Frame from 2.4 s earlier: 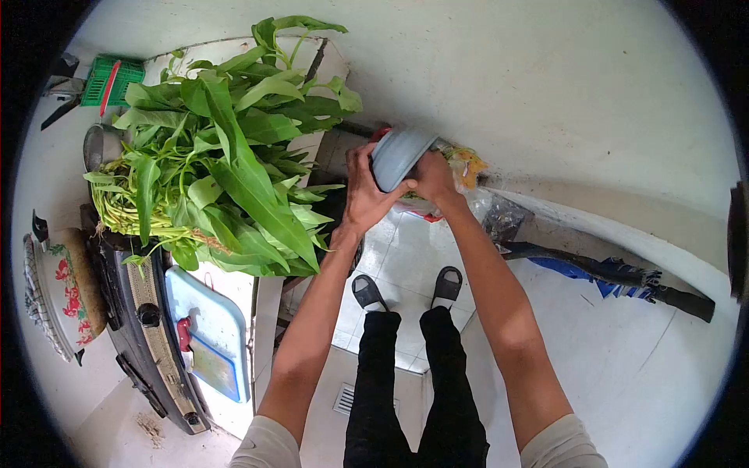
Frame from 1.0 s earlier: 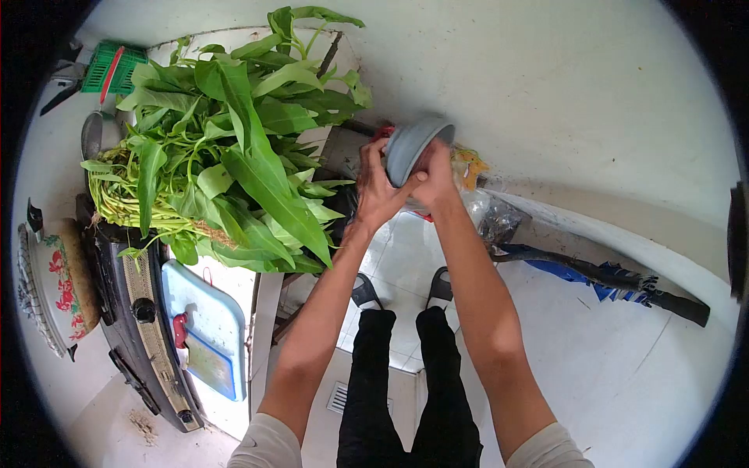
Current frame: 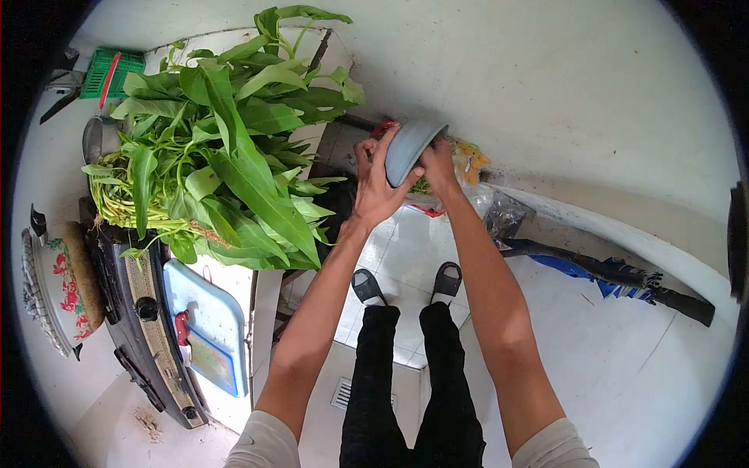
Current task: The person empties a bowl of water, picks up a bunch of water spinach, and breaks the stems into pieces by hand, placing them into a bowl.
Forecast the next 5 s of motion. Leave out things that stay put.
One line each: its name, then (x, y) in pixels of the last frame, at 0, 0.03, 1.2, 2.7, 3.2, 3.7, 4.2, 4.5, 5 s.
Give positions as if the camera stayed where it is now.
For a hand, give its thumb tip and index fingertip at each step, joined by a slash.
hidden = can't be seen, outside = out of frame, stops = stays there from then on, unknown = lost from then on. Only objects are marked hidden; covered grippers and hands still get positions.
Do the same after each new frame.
left hand: (420, 174)/(395, 128) (419, 172)/(393, 127) (405, 142)/(401, 115) (423, 173)/(409, 129) (427, 172)/(405, 132) (427, 165)/(404, 124) (418, 156)/(390, 122) (428, 162)/(406, 120) (419, 162)/(391, 124)
right hand: (416, 140)/(414, 132) (417, 148)/(416, 143) (433, 129)/(419, 113) (403, 165)/(408, 157) (413, 138)/(410, 133) (407, 159)/(409, 153) (421, 162)/(424, 160) (422, 136)/(409, 133) (409, 158)/(404, 156)

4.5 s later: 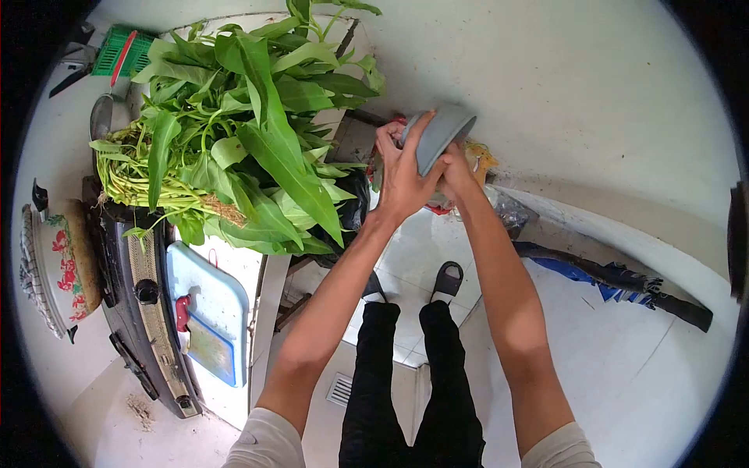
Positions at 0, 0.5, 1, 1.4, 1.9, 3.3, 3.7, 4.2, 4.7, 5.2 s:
gray bowl: (439, 136) (429, 134) (429, 210) (424, 313) (354, 375) (224, 390) (224, 375) (220, 373) (221, 373) (203, 399)
left hand: (443, 156)/(425, 114) (435, 156)/(410, 117) (370, 207)/(391, 197) (361, 319)/(372, 297) (265, 421)/(279, 389) (196, 433)/(193, 418) (202, 423)/(201, 409) (196, 423)/(195, 409) (206, 420)/(202, 408) (184, 434)/(174, 418)
right hand: (437, 131)/(424, 128) (422, 153)/(417, 150) (464, 218)/(466, 199) (446, 332)/(452, 310) (351, 404)/(362, 379) (205, 415)/(202, 402) (205, 392)/(203, 378) (204, 389)/(203, 373) (197, 397)/(206, 380) (228, 406)/(232, 398)

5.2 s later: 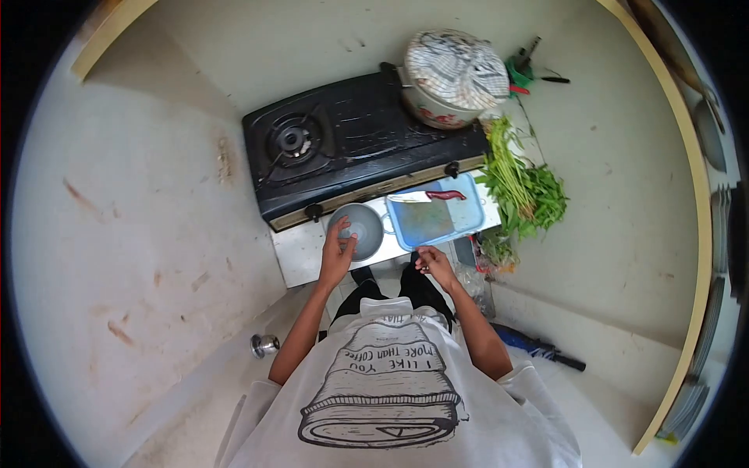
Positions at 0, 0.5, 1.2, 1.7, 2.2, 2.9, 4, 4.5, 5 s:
water spinach stalk: hidden hidden hidden hidden hidden hidden (483, 164) (386, 224) (363, 218)
left hand: (355, 236)/(346, 217) (437, 240)/(436, 229) (474, 234)/(472, 232) (455, 211)/(455, 211) (488, 193)/(487, 195) (494, 191)/(492, 194) (522, 153)/(519, 142) (367, 208)/(365, 202) (342, 209)/(337, 204)
right hand: (421, 252)/(417, 251) (472, 278)/(466, 276) (496, 270)/(491, 268) (502, 234)/(497, 230) (532, 194)/(531, 190) (530, 190)/(530, 187) (526, 201)/(526, 196) (452, 210)/(449, 204) (417, 206)/(414, 201)

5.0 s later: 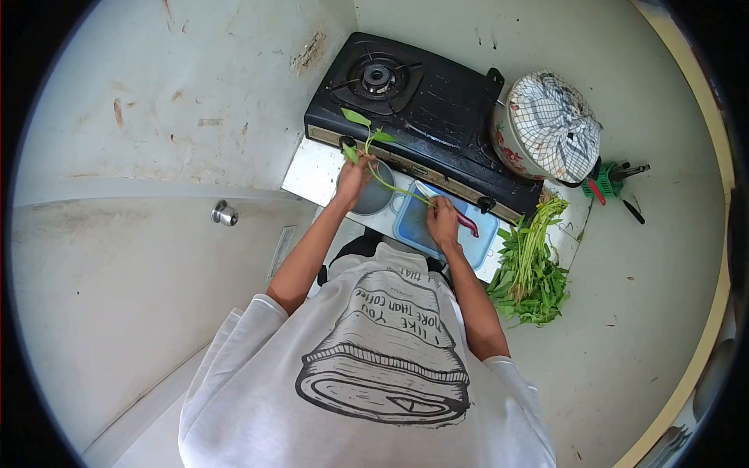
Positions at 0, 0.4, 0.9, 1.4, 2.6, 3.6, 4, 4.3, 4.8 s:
water spinach stalk: hidden hidden hidden hidden hidden (553, 253) (554, 253) (558, 250) (570, 244)
left hand: (368, 157)/(369, 152) (366, 176)/(359, 171) (466, 213)/(467, 213) (511, 244)/(510, 246) (506, 248)/(504, 248) (537, 243)/(539, 240) (558, 230)/(557, 226) (570, 227)/(571, 218) (581, 232)/(586, 222)
right hand: (432, 208)/(433, 202) (440, 216)/(440, 206) (484, 266)/(487, 258) (523, 294)/(525, 290) (524, 271)/(527, 271) (547, 279)/(547, 277) (548, 278)/(547, 276) (547, 277)/(547, 274) (542, 277)/(542, 272)

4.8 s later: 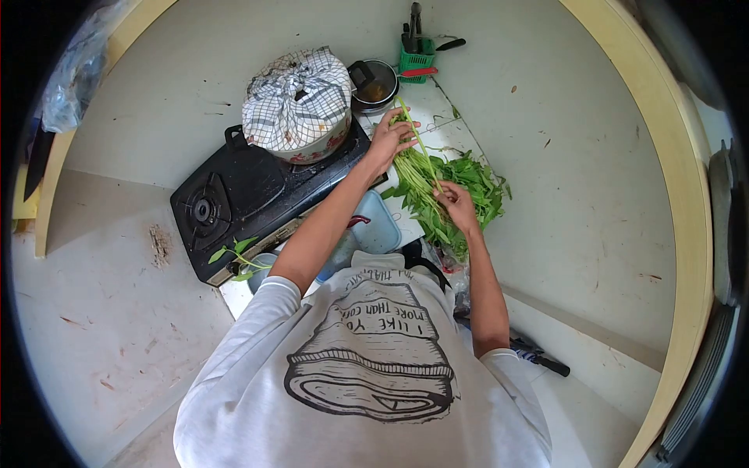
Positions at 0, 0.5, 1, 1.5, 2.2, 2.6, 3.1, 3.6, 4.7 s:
water spinach stalk: (420, 143) (412, 119) (393, 102) (327, 163) (238, 291) (226, 290) (251, 287) (249, 281) (269, 270)
left hand: (409, 126)/(408, 113) (407, 104)/(410, 85) (387, 94)/(385, 69) (327, 159)/(313, 130) (235, 289)/(218, 285) (231, 285)/(216, 276) (248, 283)/(246, 276) (243, 275)/(238, 269) (381, 209)/(385, 203)
right hand: (437, 191)/(435, 185) (442, 197)/(444, 193) (444, 202)/(449, 186) (408, 211)/(402, 203) (321, 274)/(316, 268) (304, 273)/(299, 265) (324, 245)/(321, 240) (320, 244)/(315, 236) (430, 215)/(428, 211)

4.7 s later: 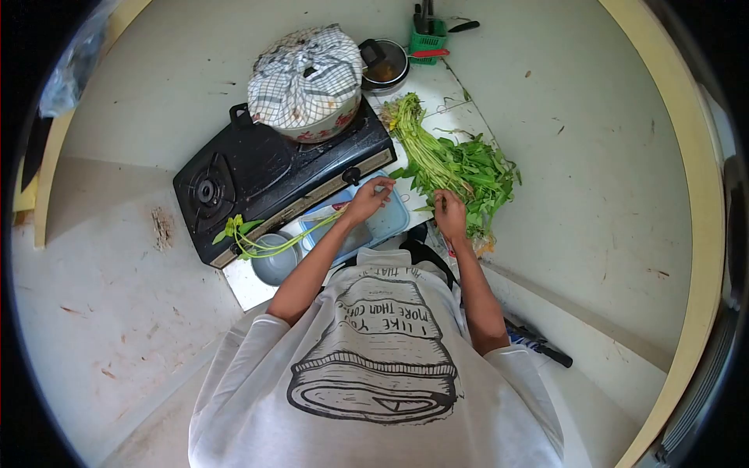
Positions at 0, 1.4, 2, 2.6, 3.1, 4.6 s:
water spinach stalk: hidden hidden (414, 152) (413, 154) (419, 152) (464, 124)
left hand: (390, 190)/(394, 184) (417, 152)/(413, 149) (415, 142)/(413, 144) (400, 130)/(405, 129) (416, 124)/(419, 115) (400, 78)/(417, 80)
right hand: (439, 198)/(438, 193) (428, 174)/(429, 159) (432, 170)/(431, 161) (439, 181)/(441, 171) (431, 180)/(426, 177) (479, 200)/(469, 201)

